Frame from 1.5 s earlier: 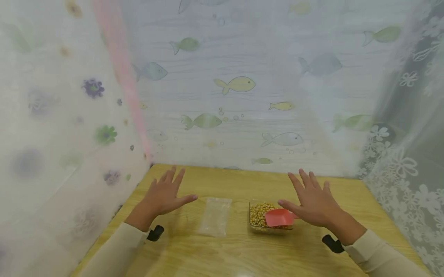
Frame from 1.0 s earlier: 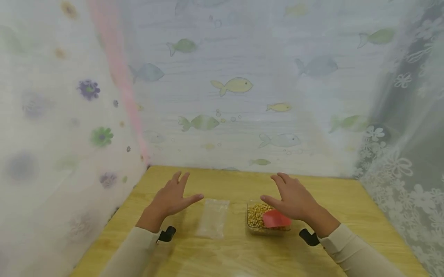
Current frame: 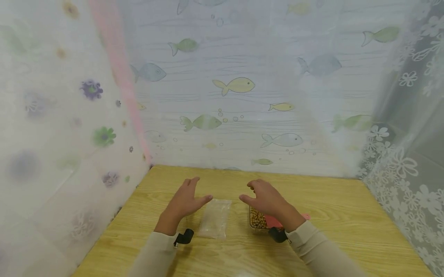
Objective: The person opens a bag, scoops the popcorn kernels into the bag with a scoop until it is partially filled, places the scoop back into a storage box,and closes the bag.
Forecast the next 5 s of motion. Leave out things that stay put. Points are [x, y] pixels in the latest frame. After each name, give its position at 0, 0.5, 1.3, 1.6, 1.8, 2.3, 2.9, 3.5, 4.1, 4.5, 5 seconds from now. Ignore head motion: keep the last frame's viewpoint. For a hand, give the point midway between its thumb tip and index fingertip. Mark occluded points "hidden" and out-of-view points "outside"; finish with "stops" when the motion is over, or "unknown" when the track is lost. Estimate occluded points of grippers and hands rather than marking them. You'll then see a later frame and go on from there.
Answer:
clear plastic zip bag: [215, 219] [215, 219] [213, 216] [213, 217] [213, 217] [213, 217] [213, 217] [215, 216] [220, 213] [224, 212] [227, 215]
left hand: [204, 186] [206, 189] [203, 195] [205, 197] [205, 196] [207, 197] [207, 197] [206, 194] [208, 190] [211, 191] [216, 192]
right hand: [241, 191] [232, 192] [228, 201] [227, 204] [226, 204] [227, 205] [222, 196] [223, 194] [228, 193] [233, 194] [235, 196]

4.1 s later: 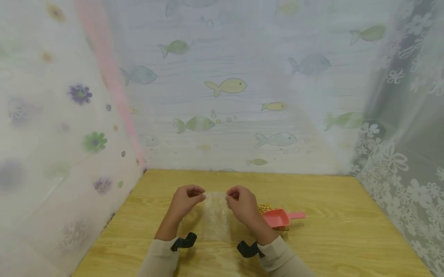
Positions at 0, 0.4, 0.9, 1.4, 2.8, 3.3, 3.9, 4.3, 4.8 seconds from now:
clear plastic zip bag: [216, 217] [220, 216] [223, 218] [226, 219] [231, 221] [232, 221] [232, 223] stops
left hand: [204, 194] [207, 195] [212, 195] [216, 198] [231, 204] [231, 205] [231, 208] stops
right hand: [224, 196] [229, 197] [231, 199] [230, 203] [229, 205] [230, 206] [229, 209] [231, 211] [232, 211]

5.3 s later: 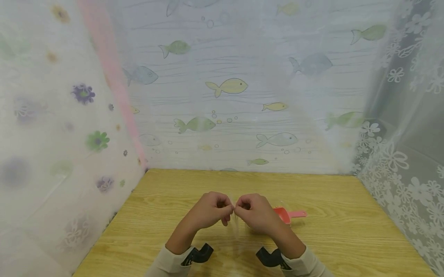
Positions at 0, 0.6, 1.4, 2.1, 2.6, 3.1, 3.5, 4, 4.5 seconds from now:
left hand: [231, 210] [231, 212] [224, 212] [218, 214] [222, 205] [229, 207] [239, 215] [241, 213] [237, 203]
right hand: [234, 211] [234, 213] [239, 209] [247, 212] [244, 210] [244, 205] [247, 204] [251, 205] [250, 205]

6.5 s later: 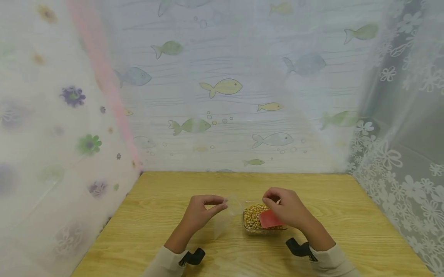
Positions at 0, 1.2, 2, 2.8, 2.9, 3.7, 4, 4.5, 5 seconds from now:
pink plastic scoop: [272, 219] [276, 218] [284, 210] [281, 211] [281, 210] [271, 214] [267, 215] [263, 214] [263, 214]
right hand: [260, 201] [286, 215] [291, 205] [298, 209] [297, 208] [285, 212] [282, 213] [278, 213] [277, 214]

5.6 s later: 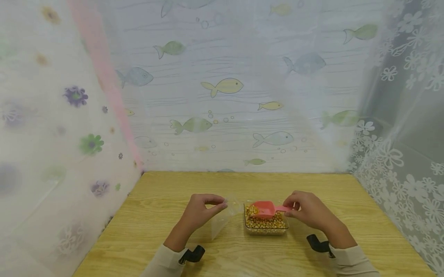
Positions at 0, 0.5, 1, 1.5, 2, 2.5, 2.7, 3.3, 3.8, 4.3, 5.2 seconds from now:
pink plastic scoop: [265, 209] [263, 207] [258, 205] [253, 208] [251, 209] [248, 205] [245, 204] [244, 200] [245, 196] [250, 193] [245, 196]
right hand: [281, 212] [280, 209] [275, 206] [270, 207] [267, 205] [264, 203] [261, 203] [260, 199] [263, 195] [267, 194] [260, 194]

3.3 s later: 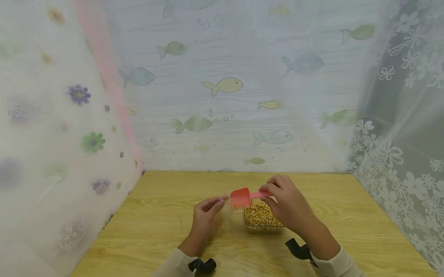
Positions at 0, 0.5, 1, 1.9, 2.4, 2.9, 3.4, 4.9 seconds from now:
pink plastic scoop: [243, 198] [245, 194] [249, 190] [245, 193] [262, 189] [269, 199] [279, 207] [275, 210]
right hand: [259, 197] [262, 192] [267, 191] [260, 192] [280, 189] [286, 196] [294, 203] [288, 210]

